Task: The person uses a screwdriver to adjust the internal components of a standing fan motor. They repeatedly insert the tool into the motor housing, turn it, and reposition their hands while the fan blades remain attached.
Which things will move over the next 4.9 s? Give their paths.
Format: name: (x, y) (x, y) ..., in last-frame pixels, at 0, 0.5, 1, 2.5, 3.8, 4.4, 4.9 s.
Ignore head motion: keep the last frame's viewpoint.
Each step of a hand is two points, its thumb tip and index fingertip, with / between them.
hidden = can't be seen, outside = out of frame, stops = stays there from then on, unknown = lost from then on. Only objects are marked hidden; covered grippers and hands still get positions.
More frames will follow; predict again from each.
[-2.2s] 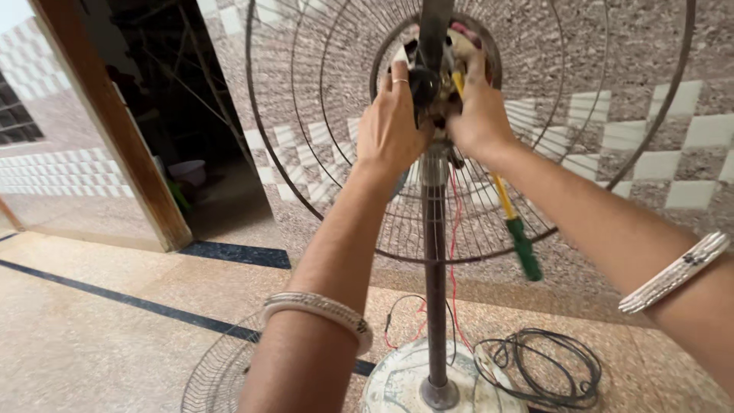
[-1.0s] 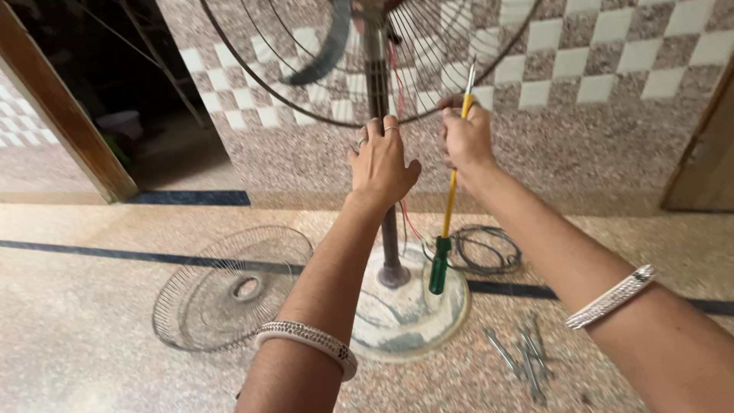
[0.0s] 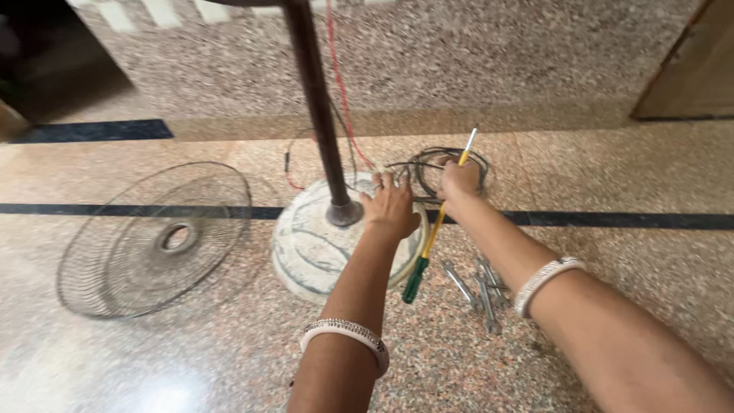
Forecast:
yellow screwdriver with green handle: (436, 227) (435, 254) (434, 272) (387, 238) (387, 238) (387, 238) hidden
left hand: (417, 219)/(402, 175) (424, 236)/(417, 200) (437, 253)/(428, 235) (362, 192)/(361, 153) outside (165, 10)/outside outside
right hand: (449, 161)/(443, 164) (437, 201)/(438, 205) (439, 230)/(438, 234) (370, 161)/(364, 155) outside outside outside

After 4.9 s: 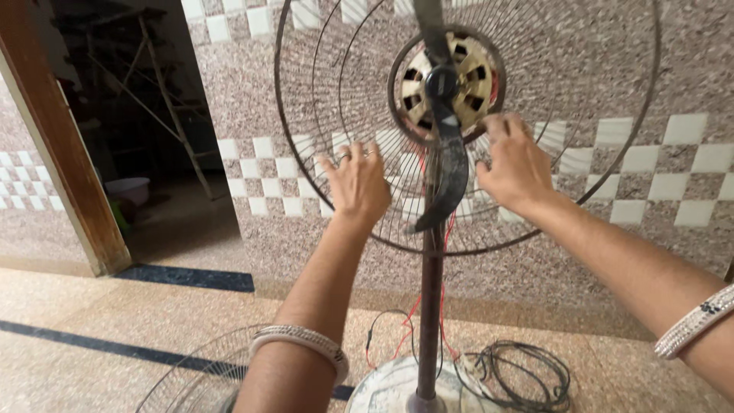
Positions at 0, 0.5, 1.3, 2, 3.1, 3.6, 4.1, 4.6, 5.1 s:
left hand: (369, 185)/(368, 140) (413, 140)/(383, 92) (405, 129)/(366, 95) (408, 115)/(354, 82) (391, 111)/(363, 57) (390, 106)/(374, 58) (389, 106)/(369, 78) (395, 101)/(371, 88) (388, 106)/(371, 103)
right hand: (484, 167)/(492, 124) (500, 144)/(530, 92) (533, 142)/(531, 77) (492, 165)/(507, 79) (512, 154)/(502, 91) (495, 168)/(499, 92) (539, 110)/(502, 94) (533, 107)/(504, 90) (538, 107)/(501, 81)

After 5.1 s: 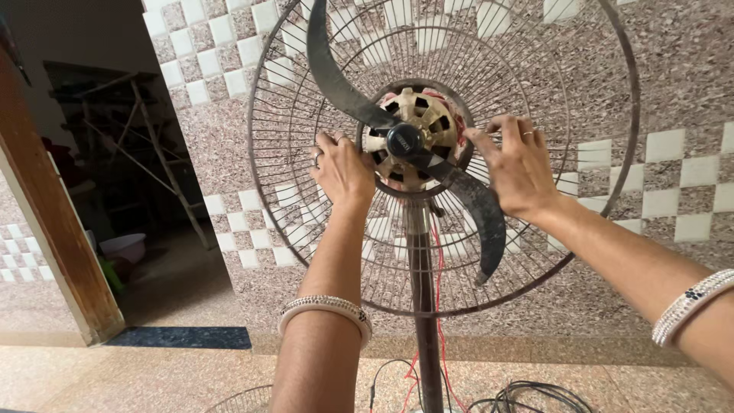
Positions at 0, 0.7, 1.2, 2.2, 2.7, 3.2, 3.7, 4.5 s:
left hand: (365, 158)/(347, 156) (371, 166)/(334, 154) (377, 171)/(336, 167) (376, 170)/(329, 158) (375, 171)/(325, 149) (376, 170)/(327, 152) stops
right hand: (507, 151)/(468, 130) (524, 168)/(471, 141) (518, 168)/(467, 151) (513, 172)/(472, 153) (509, 164)/(472, 150) (506, 154)/(476, 135) (506, 151)/(472, 124) (483, 168)/(488, 124)

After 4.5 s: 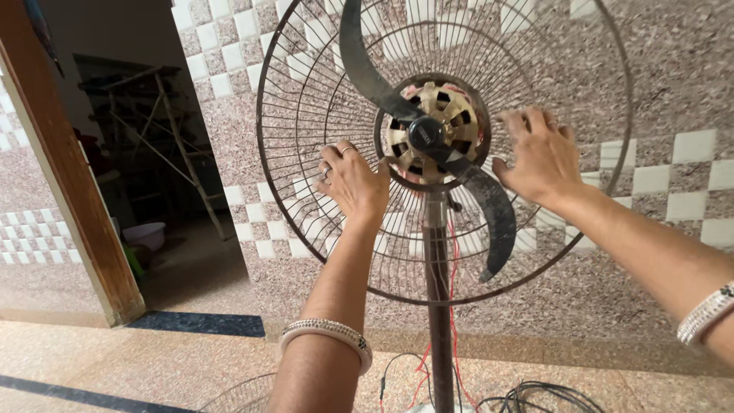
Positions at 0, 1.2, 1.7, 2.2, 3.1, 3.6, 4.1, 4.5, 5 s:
left hand: (387, 164)/(344, 147) (385, 135)/(352, 99) (385, 131)/(345, 101) (382, 126)/(349, 98) (379, 127)/(361, 100) (376, 133)/(365, 100) (375, 122)/(369, 102) (377, 124)/(369, 128) (369, 132)/(364, 121)
right hand: (501, 161)/(508, 116) (484, 130)/(504, 81) (532, 157)/(517, 102) (530, 156)/(520, 107) (517, 168)/(523, 140) (511, 178)/(517, 139) (507, 180)/(518, 141) (505, 178)/(522, 140) (504, 184)/(521, 144)

